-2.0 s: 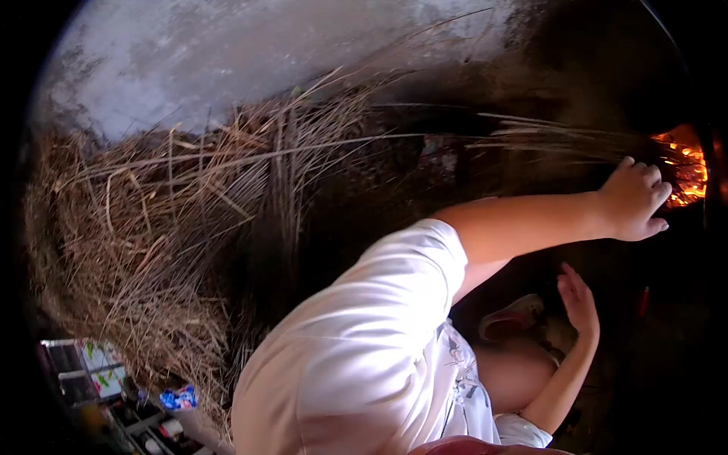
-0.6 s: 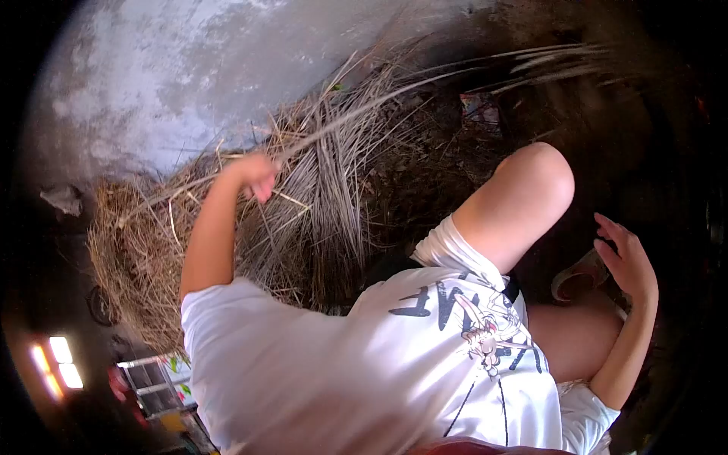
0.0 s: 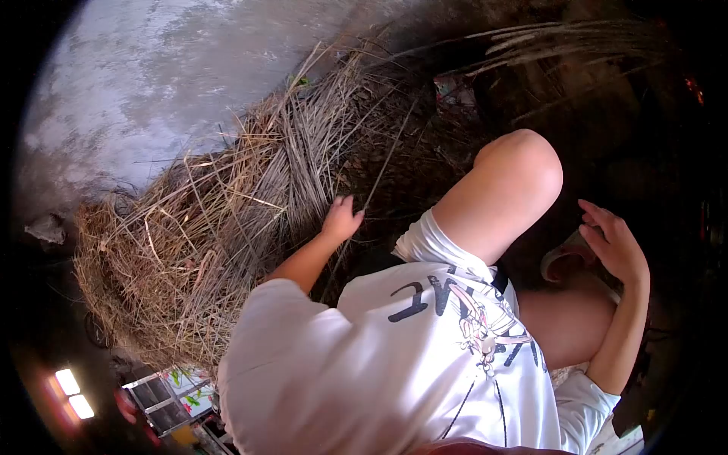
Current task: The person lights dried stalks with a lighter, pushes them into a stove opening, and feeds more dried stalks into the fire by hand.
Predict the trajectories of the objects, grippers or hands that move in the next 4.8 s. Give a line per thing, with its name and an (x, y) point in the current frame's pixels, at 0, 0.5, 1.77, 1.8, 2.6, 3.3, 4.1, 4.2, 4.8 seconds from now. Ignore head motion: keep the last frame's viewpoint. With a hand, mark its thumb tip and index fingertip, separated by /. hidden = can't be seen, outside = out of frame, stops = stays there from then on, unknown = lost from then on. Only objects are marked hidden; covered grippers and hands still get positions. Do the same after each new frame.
thick bundle of dried stalks: (305, 154) (305, 154) (305, 154) (319, 180) (265, 144) (287, 158) (301, 153) stops
left hand: (360, 208)/(352, 199) (329, 224)/(327, 225) (334, 243)/(309, 233) (334, 242)/(309, 233) (273, 157)/(257, 145) (303, 194)/(252, 183) (318, 195)/(286, 190) (317, 193)/(289, 190) (308, 195)/(290, 189)

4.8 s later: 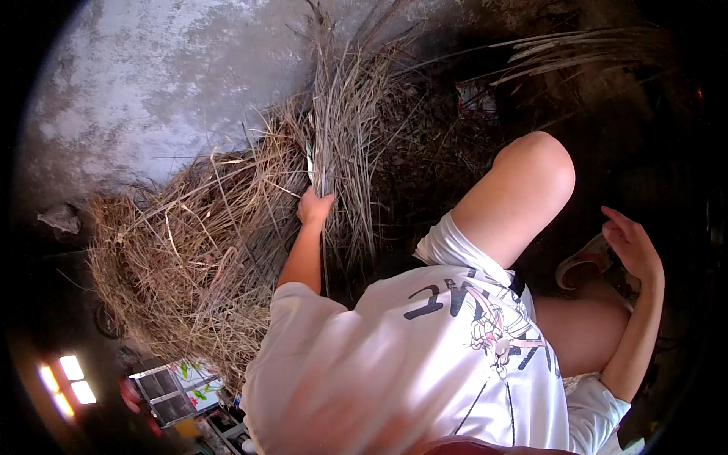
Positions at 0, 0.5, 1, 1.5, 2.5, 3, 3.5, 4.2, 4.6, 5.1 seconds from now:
thick bundle of dried stalks: (325, 154) (297, 130) (346, 64) (472, 7) (524, 16) (531, 15) (574, 27) (636, 34) (622, 31) (626, 29)
left hand: (331, 196)/(314, 190) (286, 145)/(283, 128) (318, 65)/(320, 51) (442, 12)/(447, 3) (474, 29)/(493, 15) (501, 9)/outside (565, 17)/(569, 10) (640, 21)/(635, 17) unknown

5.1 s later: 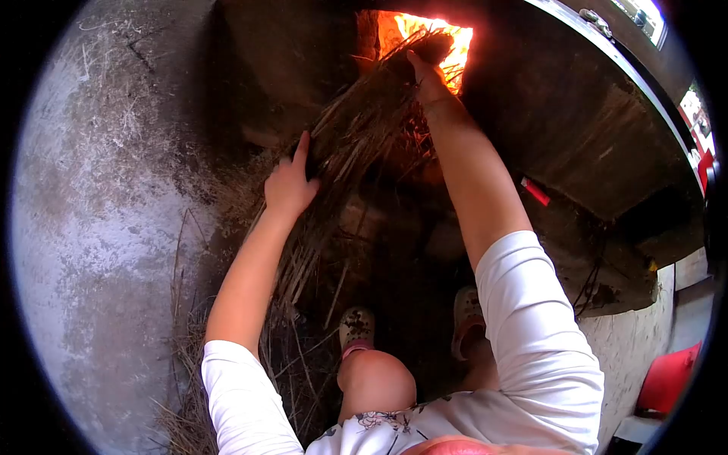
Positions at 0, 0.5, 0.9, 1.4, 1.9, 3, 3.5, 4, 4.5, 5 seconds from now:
thick bundle of dried stalks: (341, 142) (359, 119) (366, 119) (346, 131) (345, 131) (340, 130) (343, 129) (347, 125) (339, 138) (291, 229)
left hand: (312, 185)/(303, 131) (330, 142)/(328, 106) (360, 149)/(324, 112) (348, 159)/(301, 131) (359, 171)/(314, 130) (333, 188)/(316, 134) (336, 168)/(325, 121) (338, 165)/(331, 122) (357, 184)/(325, 135) (346, 316)/(325, 298)
right hand: (407, 50)/(406, 51) (464, 95)/(444, 94) (411, 169)/(401, 168) (353, 197)/(356, 198) (355, 174)/(334, 169) (363, 153)/(331, 152) (366, 151)/(345, 150) (362, 156)/(349, 159) (373, 177)/(374, 177) (403, 251)/(398, 252)

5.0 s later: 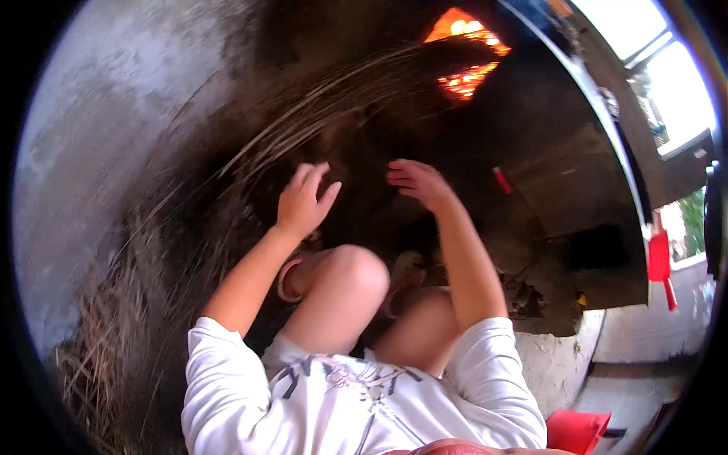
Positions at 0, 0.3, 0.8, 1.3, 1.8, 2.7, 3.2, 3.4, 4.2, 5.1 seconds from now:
thin dark dried stalk: hidden hidden hidden hidden hidden hidden hidden hidden (215, 186) (74, 142)
left hand: (341, 188)/(328, 169) (250, 300)/(245, 315) (153, 326)/(150, 328) (230, 279)/(196, 246) (190, 263)/(185, 252) (151, 339)/(140, 343) (184, 297)/(162, 300) (231, 253)/(209, 235) (232, 201)/(216, 196) (81, 142)/(76, 147)
right hand: (402, 161)/(392, 166) (422, 220)/(415, 204) (410, 217)/(409, 203) (407, 222)/(409, 210) (411, 221)/(412, 210) (405, 220)/(403, 209) (409, 219)/(411, 208) (412, 219)/(413, 209) (428, 233)/(427, 224) (419, 219)/(419, 209)

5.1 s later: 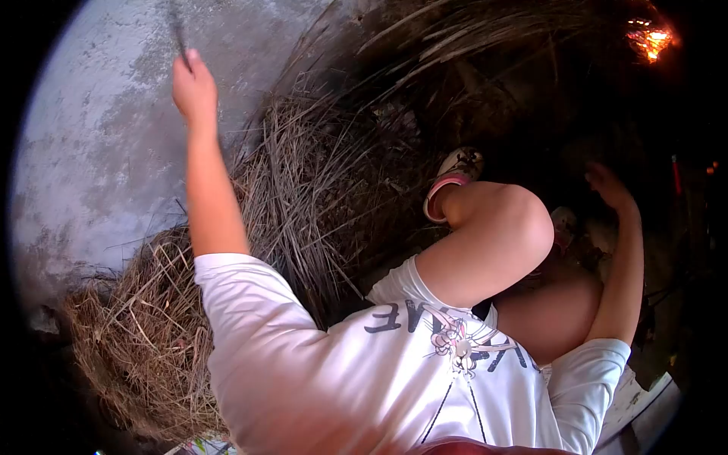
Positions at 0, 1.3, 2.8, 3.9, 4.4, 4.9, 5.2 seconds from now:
thin dark dried stalk: (183, 51) (245, 152) hidden hidden hidden hidden hidden
small wisp of dried stalks: (301, 57) (301, 57) (301, 57) (174, 76) (79, 186) (247, 221) (251, 223)
left hand: (192, 49)/(188, 55) (239, 181)/(234, 178) (265, 132)/(241, 127) (190, 81)/(190, 87) (62, 128)/(54, 124) (258, 263)/(251, 266) (276, 279)/(249, 267)
right hand: (588, 176)/(589, 165) (587, 175)/(588, 165) (596, 187)/(598, 177) (595, 208)/(597, 196) (581, 176)/(581, 164) (584, 167)/(582, 152) (588, 172)/(590, 158)

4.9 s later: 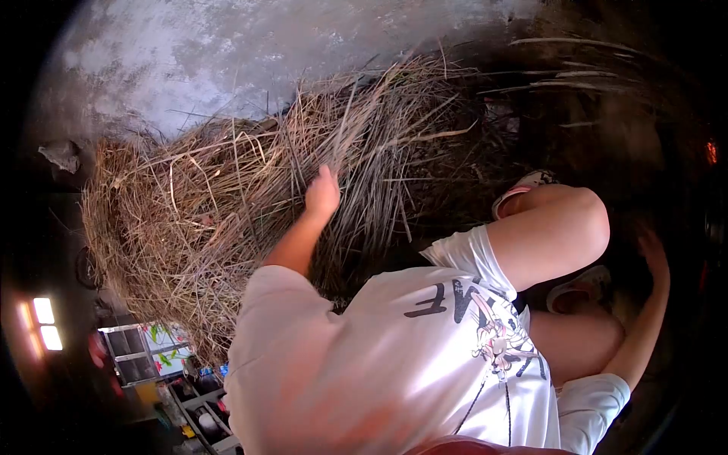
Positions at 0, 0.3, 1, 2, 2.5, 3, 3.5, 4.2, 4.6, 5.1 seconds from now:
loose bundle of dried stalks: hidden hidden (377, 152) (384, 156) (382, 161) (378, 152) (345, 148) (320, 83) (303, 37) (384, 40)
left hand: (334, 176)/(325, 175) (341, 199)/(322, 175) (396, 213)/(356, 180) (385, 202)/(359, 180) (374, 193)/(363, 171) (379, 204)/(352, 175) (340, 189)/(325, 166) (326, 96)/(308, 73) (305, 31)/(293, 17) (389, 52)/(372, 33)
right hand: (641, 236)/(644, 225) (642, 244)/(646, 235) (642, 246)/(645, 238) (634, 247)/(638, 240) (637, 246)/(640, 241) (637, 244)/(640, 239) (636, 244)/(639, 238) (639, 245)/(642, 237) (640, 226)/(644, 218) (478, 58)/(520, 26)

